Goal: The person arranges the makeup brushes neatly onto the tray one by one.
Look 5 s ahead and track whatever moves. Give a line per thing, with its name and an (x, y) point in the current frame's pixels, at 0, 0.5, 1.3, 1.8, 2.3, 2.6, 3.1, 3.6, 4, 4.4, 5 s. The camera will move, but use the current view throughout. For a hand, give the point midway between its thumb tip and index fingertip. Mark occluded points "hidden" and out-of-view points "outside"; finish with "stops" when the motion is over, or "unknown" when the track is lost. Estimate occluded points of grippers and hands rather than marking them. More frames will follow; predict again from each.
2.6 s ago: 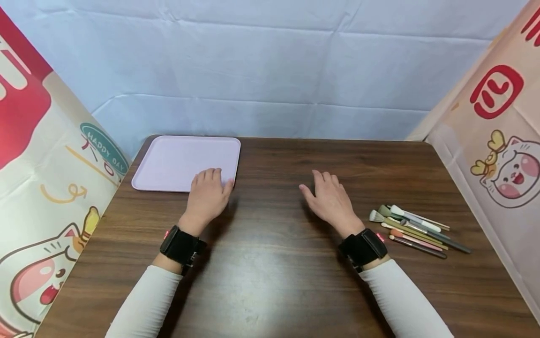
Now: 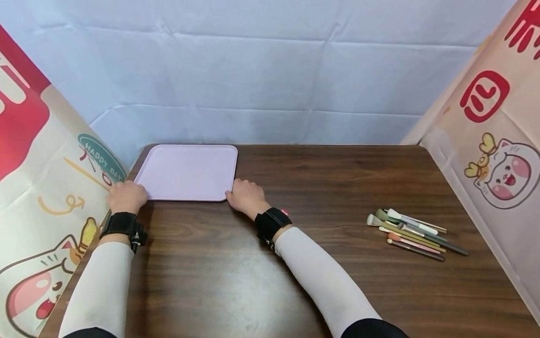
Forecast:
lavender plastic tray: (188, 172) (188, 171) (190, 173) (195, 176) (202, 180) (207, 183) (215, 187) (221, 190) (225, 192) (229, 194) (236, 198)
left hand: (140, 189) (137, 189) (139, 190) (144, 193) (151, 196) (158, 199) (165, 203) (171, 206) (175, 209) (179, 212) (186, 215)
right hand: (238, 190) (236, 195) (239, 199) (244, 203) (252, 208) (259, 211) (268, 216) (277, 220) (281, 223) (286, 225) (295, 230)

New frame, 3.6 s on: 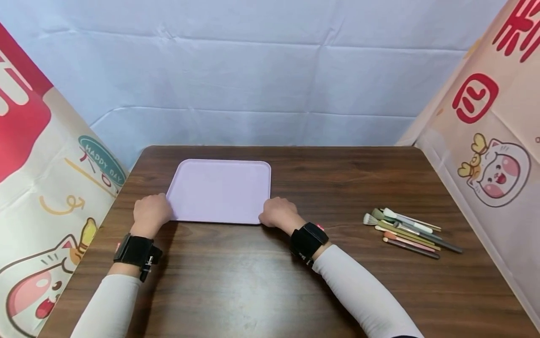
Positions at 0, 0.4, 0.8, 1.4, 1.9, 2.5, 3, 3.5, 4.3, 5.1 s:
lavender plastic tray: (220, 191) (224, 192) (228, 194) (235, 198) (244, 200) (257, 202) (269, 204) (277, 206) stops
left hand: (171, 207) (175, 209) (178, 212) (185, 215) (193, 217) (207, 222) (217, 227) (225, 232) (227, 231) (229, 230)
right hand: (275, 220) (279, 222) (284, 224) (293, 229) (304, 232) (320, 235) (333, 237) (344, 239) (345, 240) (359, 235)

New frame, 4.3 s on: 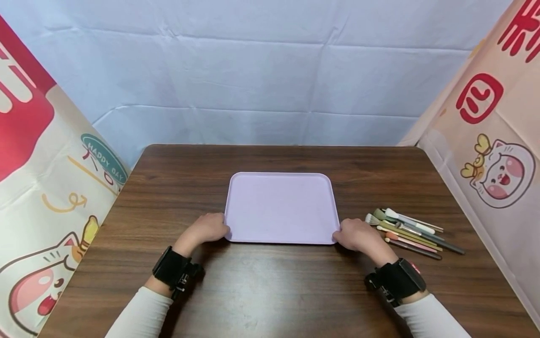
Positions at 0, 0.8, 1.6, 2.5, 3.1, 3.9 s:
dark brown makeup brush: (414, 250) (414, 250) (414, 250) (410, 253) (407, 253) (391, 243)
right hand: (346, 240) (361, 235) (408, 246) (419, 254) (417, 256) (400, 247)

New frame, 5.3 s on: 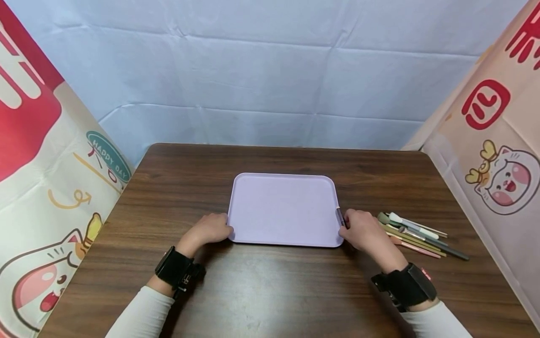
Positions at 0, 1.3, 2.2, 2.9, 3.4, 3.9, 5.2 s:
dark brown makeup brush: (343, 223) (285, 208) (256, 205) (242, 205) (239, 203) stops
right hand: (350, 228) (293, 210) (263, 206) (250, 205) (247, 204) stops

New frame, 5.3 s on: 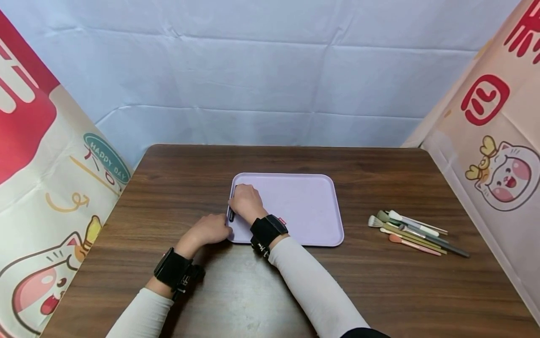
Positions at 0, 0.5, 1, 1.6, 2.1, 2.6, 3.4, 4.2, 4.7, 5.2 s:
right hand: (241, 202) (241, 202) (241, 203) (247, 199) (262, 198) (277, 196) (321, 204) (355, 223) (372, 231) (393, 238)

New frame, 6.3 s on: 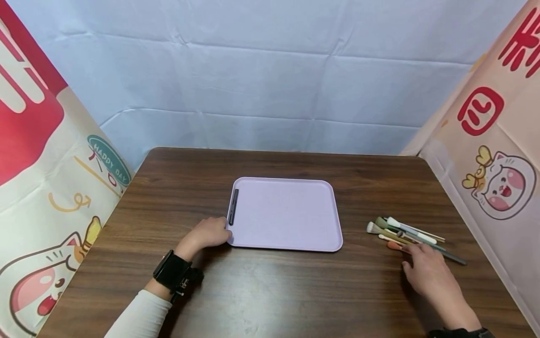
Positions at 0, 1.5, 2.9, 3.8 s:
pink makeup brush with orange bristles: (408, 252) (403, 248) (373, 238) (352, 234)
right hand: (412, 254) (408, 249) (376, 237) (356, 232)

